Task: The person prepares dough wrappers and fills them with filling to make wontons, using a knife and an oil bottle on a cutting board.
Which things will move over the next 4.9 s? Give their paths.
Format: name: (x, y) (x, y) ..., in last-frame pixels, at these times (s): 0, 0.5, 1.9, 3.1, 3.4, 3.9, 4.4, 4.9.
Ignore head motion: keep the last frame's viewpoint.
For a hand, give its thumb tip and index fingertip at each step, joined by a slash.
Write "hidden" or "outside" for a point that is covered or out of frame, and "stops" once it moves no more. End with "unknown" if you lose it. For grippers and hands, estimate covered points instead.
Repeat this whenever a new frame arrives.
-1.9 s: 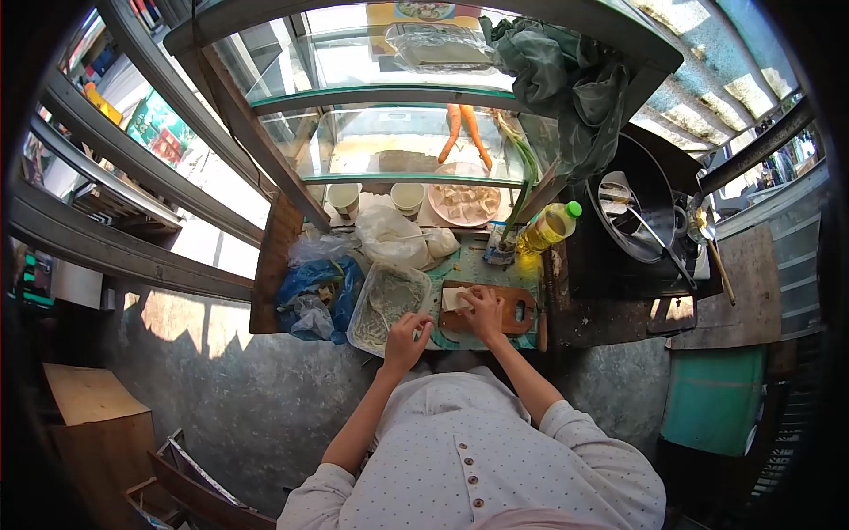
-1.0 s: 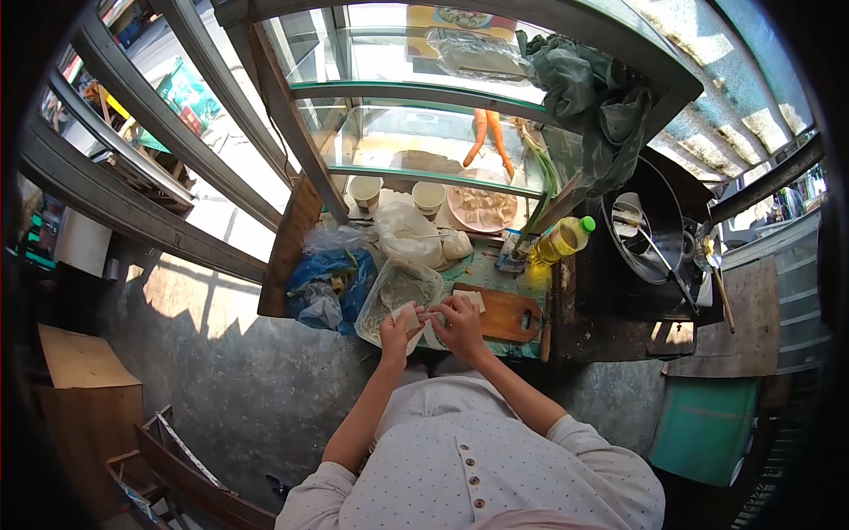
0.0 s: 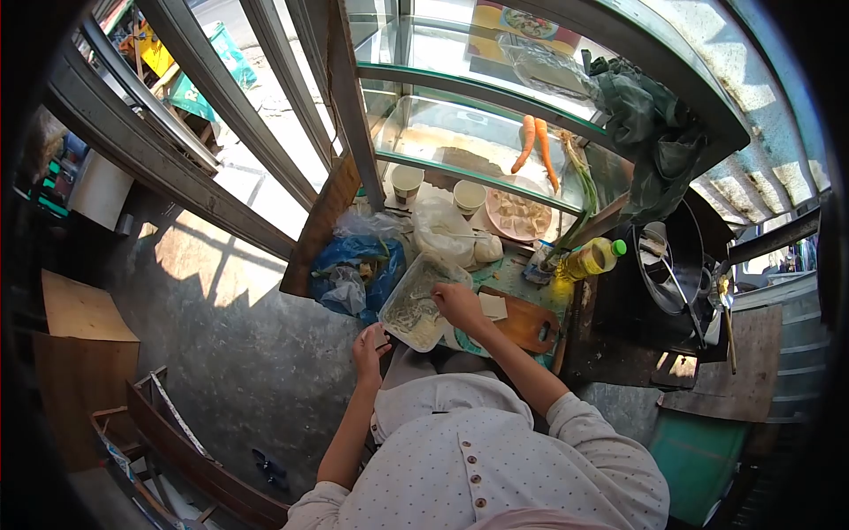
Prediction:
square wonton wrapper: (378, 338) (389, 344) (392, 342) (495, 300) (494, 301) (489, 303) (484, 304) (423, 277)
metal spoon: (427, 301) (425, 317) (425, 315) (519, 291) (517, 294) (517, 297) (516, 297) (460, 300)
left hand: (370, 327)/(381, 325) (381, 333)/(392, 333) (385, 329)/(396, 332) (475, 272)/(491, 281) (470, 273)/(487, 280) (467, 279)/(481, 284) (461, 281)/(476, 284) (413, 266)/(427, 266)
right hand: (435, 300)/(437, 296) (434, 308)/(434, 309) (442, 301)/(434, 307) (567, 298)/(557, 314) (565, 298)/(558, 314) (567, 296)/(560, 314) (566, 293)/(560, 312) (484, 316)/(478, 322)

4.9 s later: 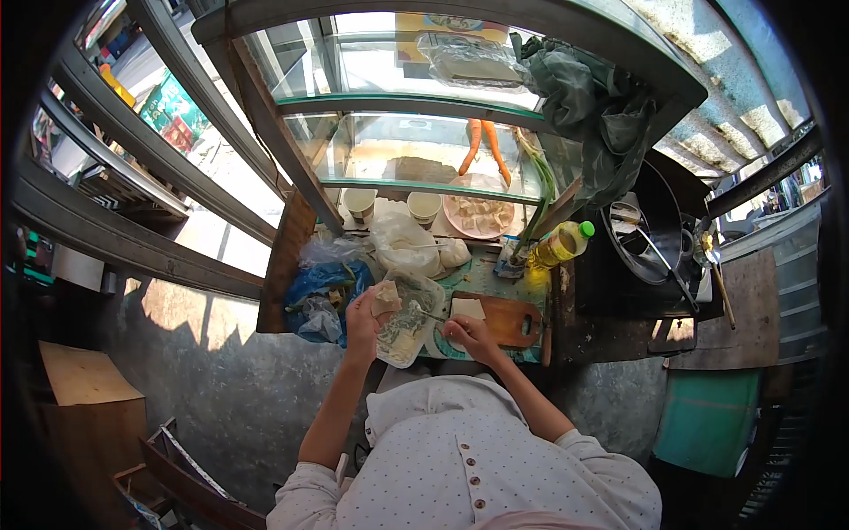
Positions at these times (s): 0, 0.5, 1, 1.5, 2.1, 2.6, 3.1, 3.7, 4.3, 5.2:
square wonton wrapper: (385, 298) (434, 312) (449, 316) (454, 288) (461, 288) (460, 304) (459, 313) (463, 307) (475, 272) hidden
left hand: (372, 289)/(387, 287) (418, 298)/(437, 295) (431, 299)/(445, 294) (447, 305)/(449, 289) (445, 305)/(447, 291) (449, 308)/(453, 296) (447, 316)/(450, 305) (453, 313)/(454, 301) (448, 299)/(444, 281) (411, 308)/(419, 302)
right hand: (455, 325)/(451, 331) (449, 319)/(440, 306) (452, 318)/(444, 316) (460, 301)/(456, 294) (465, 301)/(467, 291) (462, 310)/(466, 299) (458, 317)/(463, 306) (463, 317)/(466, 304) (477, 279)/(477, 274) (475, 269)/(480, 270)

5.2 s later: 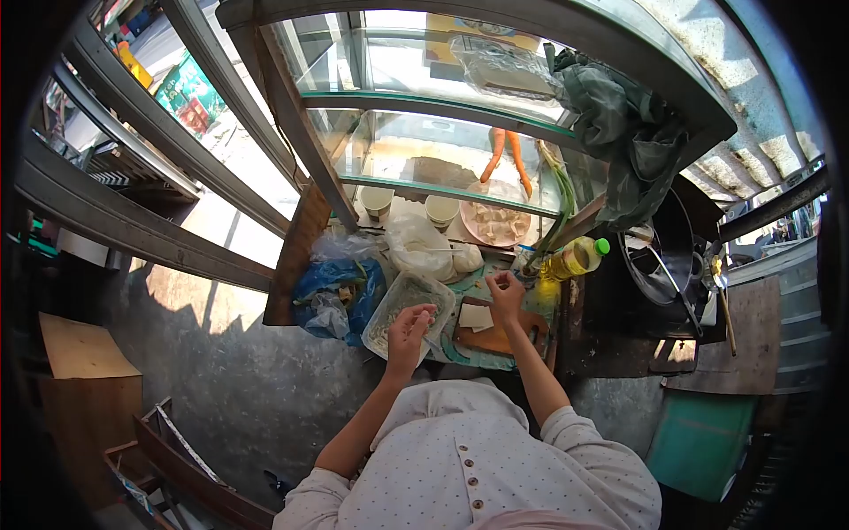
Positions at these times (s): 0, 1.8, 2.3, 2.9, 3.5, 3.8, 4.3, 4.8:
square wonton wrapper: (475, 317) (473, 319) (472, 319) (474, 321) (456, 341) (404, 320) (365, 343) (375, 355)
metal spoon: hidden hidden hidden hidden hidden (428, 341) (405, 326) (399, 347)
left hand: (424, 314)/(432, 308) (432, 327)/(442, 323) (430, 326)/(440, 322) (431, 327)/(440, 323) (457, 335)/(459, 327) (404, 315)/(408, 313) (359, 337)/(363, 336) (368, 349)/(373, 345)
right hand: (488, 277)/(493, 278) (482, 310)/(484, 309) (481, 316)/(487, 308) (483, 311)/(486, 310) (473, 325)/(468, 316) (443, 349)/(448, 323) (413, 315)/(413, 312) (404, 345)/(410, 344)

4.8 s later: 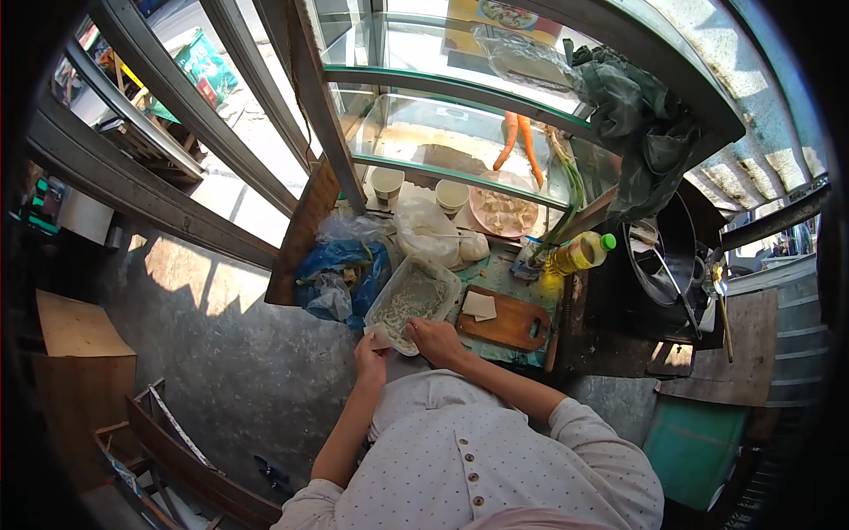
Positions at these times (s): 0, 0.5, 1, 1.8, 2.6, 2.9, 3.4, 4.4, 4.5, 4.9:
square wonton wrapper: (379, 337) (381, 336) (372, 335) (428, 288) (431, 295) (430, 296) (428, 294) (369, 281) (372, 291) (375, 319)
metal spoon: (403, 330) (414, 327) (425, 317) (464, 287) (470, 288) (469, 288) (468, 286) (444, 303) (430, 315) (405, 325)
left hand: (370, 332)/(375, 328) (373, 331)/(378, 328) (363, 331)/(369, 327) (409, 282)/(428, 279) (410, 288)/(429, 282) (408, 289)/(426, 284) (406, 289)/(423, 285) (352, 284)/(366, 280) (357, 291)/(370, 288) (364, 318)/(374, 317)
right hand: (409, 328)/(414, 328) (420, 314)/(421, 319) (450, 296)/(440, 301) (529, 282)/(512, 293) (537, 290)/(520, 300) (536, 292)/(520, 301) (534, 296)/(519, 303) (473, 302)/(463, 303) (443, 313)/(440, 315) (411, 323)/(418, 325)

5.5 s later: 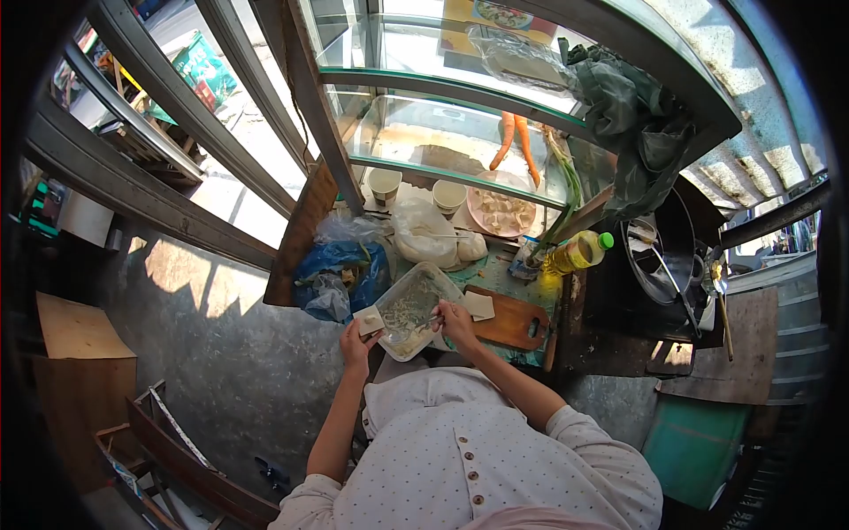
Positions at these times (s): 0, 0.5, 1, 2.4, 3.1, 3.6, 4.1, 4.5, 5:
square wonton wrapper: (369, 319) (400, 298) (416, 295) (441, 305) (449, 312) (458, 283) (469, 293) (467, 301) (469, 310)
metal spoon: (430, 323) (454, 285) (465, 289) hidden hidden hidden hidden hidden hidden
left hand: (355, 320)/(366, 317) (385, 295)/(399, 292) (397, 288)/(413, 285) (428, 297)/(442, 288) (440, 304)/(448, 291) (452, 300)/(453, 285) (455, 312)/(458, 293) (459, 313)/(461, 298) (458, 318)/(461, 302)
right hand: (441, 300)/(431, 315) (520, 283)/(490, 288) (527, 301)/(500, 299) (455, 311)/(452, 298) (452, 315)/(450, 305) (469, 294)/(467, 286) (469, 304)/(475, 294) (470, 308)/(475, 298) (472, 315)/(475, 304)

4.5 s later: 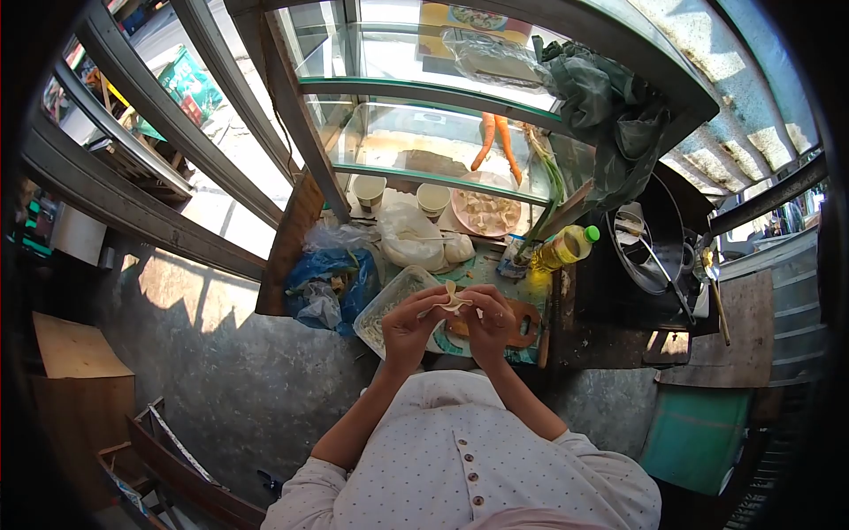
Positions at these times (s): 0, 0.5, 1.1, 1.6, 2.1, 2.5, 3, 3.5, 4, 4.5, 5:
square wonton wrapper: (452, 299) (454, 307) (459, 311) (461, 307) (478, 243) (483, 220) hidden hidden hidden hidden hidden
square wonton wrapper: (466, 301) (466, 301) (466, 301) (466, 301) (466, 301) (466, 301) (461, 302) (463, 306) (414, 326) (380, 361) hidden
metal spoon: hidden hidden hidden hidden (434, 306) (434, 306) (434, 306) (434, 306) (430, 309) (426, 312) (406, 326)
left hand: (444, 312)/(445, 297) (444, 316)/(445, 300) (450, 321)/(450, 306) (453, 319)/(452, 305) (422, 289)/(422, 275) (404, 304)/(408, 297) (409, 306)/(415, 300) (387, 351)/(378, 348) (407, 325)/(397, 310) (383, 339)/(388, 339) (393, 354)/(390, 358)
right hand: (456, 306)/(460, 296) (458, 312)/(459, 302) (458, 317)/(462, 307) (460, 317)/(464, 304) (482, 251)/(483, 247) (474, 228)/(479, 221) (461, 309)/(464, 294) (470, 302)/(472, 294) (430, 313)/(429, 306) (434, 309)/(441, 302) (411, 323)/(414, 321)

